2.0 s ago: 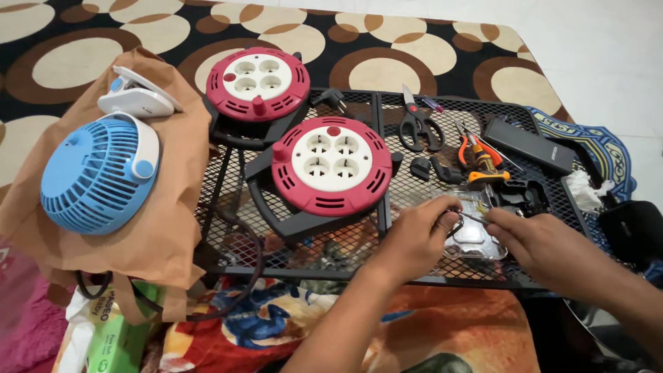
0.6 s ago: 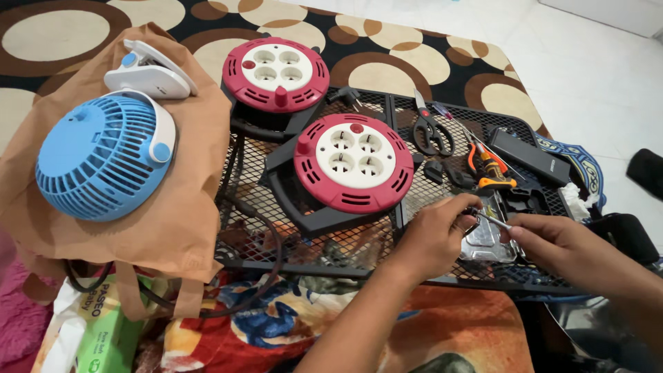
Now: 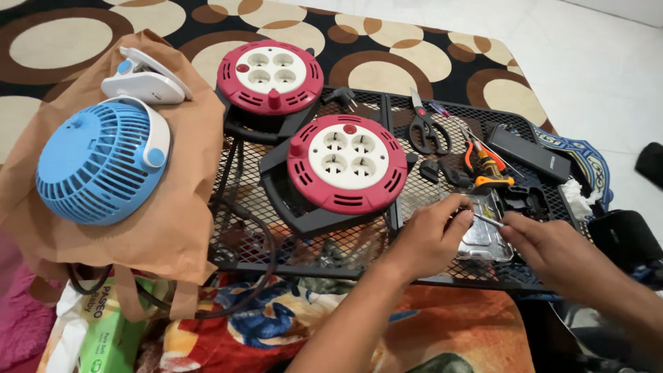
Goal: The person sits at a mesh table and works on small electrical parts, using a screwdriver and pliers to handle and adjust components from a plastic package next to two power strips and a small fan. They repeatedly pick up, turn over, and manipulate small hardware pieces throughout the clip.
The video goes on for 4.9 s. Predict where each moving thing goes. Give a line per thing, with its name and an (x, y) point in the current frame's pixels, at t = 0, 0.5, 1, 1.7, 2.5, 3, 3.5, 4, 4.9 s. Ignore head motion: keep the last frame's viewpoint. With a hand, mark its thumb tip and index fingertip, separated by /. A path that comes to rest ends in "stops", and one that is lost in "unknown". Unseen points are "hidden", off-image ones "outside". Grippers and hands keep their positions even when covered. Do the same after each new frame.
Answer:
slim silver screwdriver: (500, 225) (485, 234) (499, 230) (505, 242) (507, 230) (489, 227) (485, 230) (507, 219) (511, 224)
black plug insert with metal pins and short wire: (463, 210) (445, 223) (447, 218) (455, 211) (452, 201) (443, 202) (437, 205) (452, 199) (459, 197)
left hand: (469, 215)/(469, 209) (456, 226)/(456, 221) (460, 220)/(455, 210) (470, 199)/(467, 202) (474, 205)/(472, 196) (461, 199)/(454, 202) (454, 195)/(445, 208) (462, 204)/(463, 192) (468, 204)/(469, 193)
right hand: (501, 233)/(505, 233) (484, 245)/(493, 233) (510, 242)/(495, 237) (517, 254)/(513, 244) (520, 219)/(505, 245) (496, 232)/(493, 241) (485, 237)/(493, 228) (518, 228)/(509, 234) (522, 219)/(504, 240)

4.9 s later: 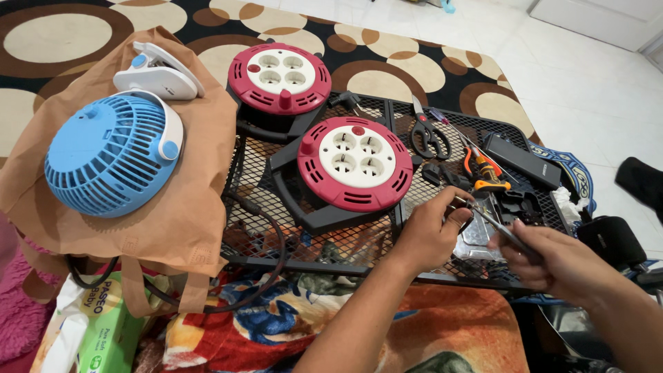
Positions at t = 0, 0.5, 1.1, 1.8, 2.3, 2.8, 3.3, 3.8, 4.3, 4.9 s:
slim silver screwdriver: (506, 232) (501, 226) (492, 233) (465, 234) (475, 243) (480, 245) (485, 248) (476, 248) (470, 255) (474, 253)
black plug insert with metal pins and short wire: (460, 205) (456, 212) (446, 219) (440, 222) (443, 219) (452, 224) (460, 229) (452, 231) (447, 233) (453, 231)
left hand: (468, 212)/(469, 202) (472, 214)/(472, 208) (460, 224)/(456, 218) (447, 219)/(448, 212) (455, 220)/(453, 210) (469, 227)/(461, 214) (475, 241)/(467, 215) (465, 242)/(457, 217) (462, 244)/(443, 223) (463, 240)/(447, 217)
right hand: (516, 228)/(499, 248) (510, 232)/(507, 247) (499, 247)/(510, 240) (458, 235)/(456, 227) (460, 241)/(463, 227) (456, 251)/(470, 226) (468, 252)/(477, 231) (462, 248)/(467, 236) (454, 246)/(459, 240) (460, 244)/(469, 239)

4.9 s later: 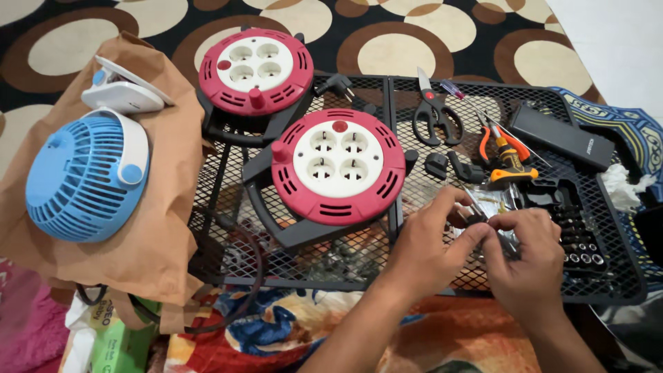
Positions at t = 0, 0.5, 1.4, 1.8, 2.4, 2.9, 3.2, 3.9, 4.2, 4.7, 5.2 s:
slim silver screwdriver: (502, 239) (520, 237) (540, 232) (521, 225) (550, 195) (550, 220) (557, 229) (544, 235) (541, 235) (542, 238) (539, 230)
black plug insert with metal pins and short wire: (473, 218) (484, 215) (496, 211) (489, 207) (491, 209) (489, 212) (487, 212) stops
left hand: (484, 229)/(467, 201) (498, 228)/(490, 203) (507, 218)/(504, 194) (490, 205)/(495, 184) (499, 209)/(495, 185) (489, 220)/(492, 191) (494, 219)/(491, 197) (483, 217)/(490, 198) (482, 219)/(487, 201) (493, 230)/(499, 204) (493, 230)/(498, 207)
right hand: (486, 229)/(495, 223) (507, 228)/(511, 213) (525, 220)/(529, 216) (508, 221)/(513, 207) (560, 207)/(560, 194) (567, 234)/(564, 223) (575, 244)/(565, 234) (563, 248)/(553, 245) (557, 247)/(547, 246) (556, 235)/(543, 253) (554, 241)/(546, 234)

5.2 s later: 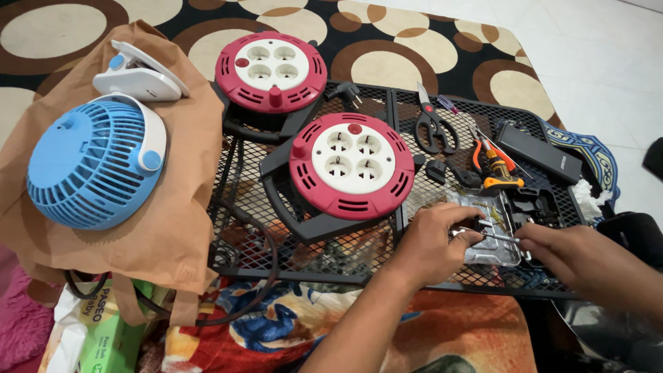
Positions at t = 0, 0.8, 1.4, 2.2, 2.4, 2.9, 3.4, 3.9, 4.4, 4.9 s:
slim silver screwdriver: (514, 240) (508, 242) (508, 236) (494, 239) (489, 236) (498, 226) (509, 223) (516, 229) (495, 238) (497, 250)
black plug insert with metal pins and short wire: (471, 225) (472, 225) (471, 220) (463, 223) (460, 220) (462, 213) (471, 210) (468, 210) (456, 216) (469, 219)
left hand: (478, 237)/(483, 217) (477, 238)/(484, 215) (479, 234)/(482, 211) (474, 230)/(473, 214) (472, 225)/(466, 214) (478, 209)/(471, 210) (486, 204)/(481, 204) (481, 208)/(476, 210) (462, 212)/(460, 207) (476, 221)/(480, 209)
right hand: (527, 251)/(520, 244) (516, 246)/(509, 254) (515, 246)/(519, 249) (496, 240)/(490, 247) (495, 246)/(488, 236) (515, 245)/(510, 227) (522, 242)/(511, 217) (531, 249)/(531, 227) (502, 249)/(502, 241) (505, 240)/(500, 264)

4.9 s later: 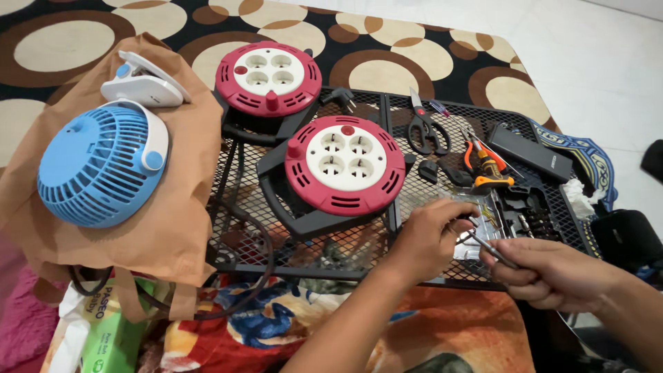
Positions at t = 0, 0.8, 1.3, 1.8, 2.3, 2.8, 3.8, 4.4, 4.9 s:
slim silver screwdriver: (494, 252) (505, 232) (491, 234) (486, 234) (499, 237) (505, 227) (497, 227) (483, 231) (489, 229)
black plug insert with metal pins and short wire: (464, 221) (471, 209) (462, 213) (459, 214) (469, 212) (469, 207) (451, 210) stops
left hand: (471, 223)/(475, 211) (481, 212)/(480, 200) (477, 215)/(473, 207) (470, 217)/(469, 204) (480, 218)/(481, 203) (482, 208)/(478, 200) (453, 215)/(461, 196) (447, 216)/(452, 198) (454, 214)/(456, 200)
right hand: (501, 242)/(497, 266) (501, 234)/(509, 244) (492, 244)/(491, 238) (489, 243)/(488, 239) (506, 239)/(494, 254) (519, 248)/(515, 231) (502, 237)/(496, 224) (493, 241)/(487, 232) (495, 236)/(493, 227)

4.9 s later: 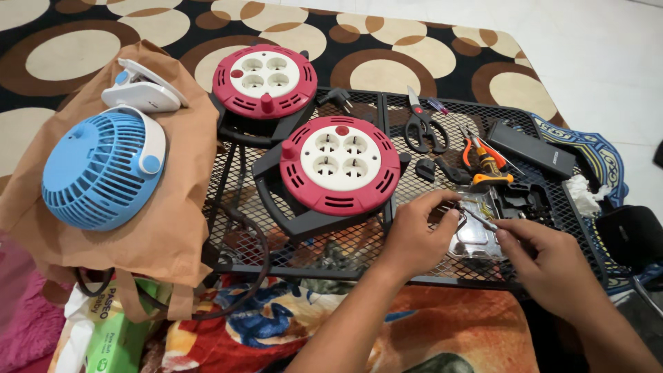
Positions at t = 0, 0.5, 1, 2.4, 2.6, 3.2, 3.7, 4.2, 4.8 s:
black plug insert with metal pins and short wire: (451, 207) (453, 212) (449, 212) (456, 219) (460, 219) (466, 214) (454, 210) (448, 198) (450, 200)
left hand: (455, 212)/(457, 198) (459, 209)/(465, 201) (449, 208)/(458, 194) (462, 218)/(466, 212) (465, 217)/(470, 212) (469, 214)/(474, 208) (460, 209)/(463, 203) (456, 204)/(454, 186) (458, 208)/(457, 192)
right hand: (499, 234)/(497, 225) (504, 238)/(499, 220) (495, 222)/(497, 215) (493, 228)/(497, 223) (496, 226)/(501, 222) (504, 224)/(510, 220) (497, 224)/(505, 216) (494, 228)/(496, 218) (502, 224)/(501, 220)

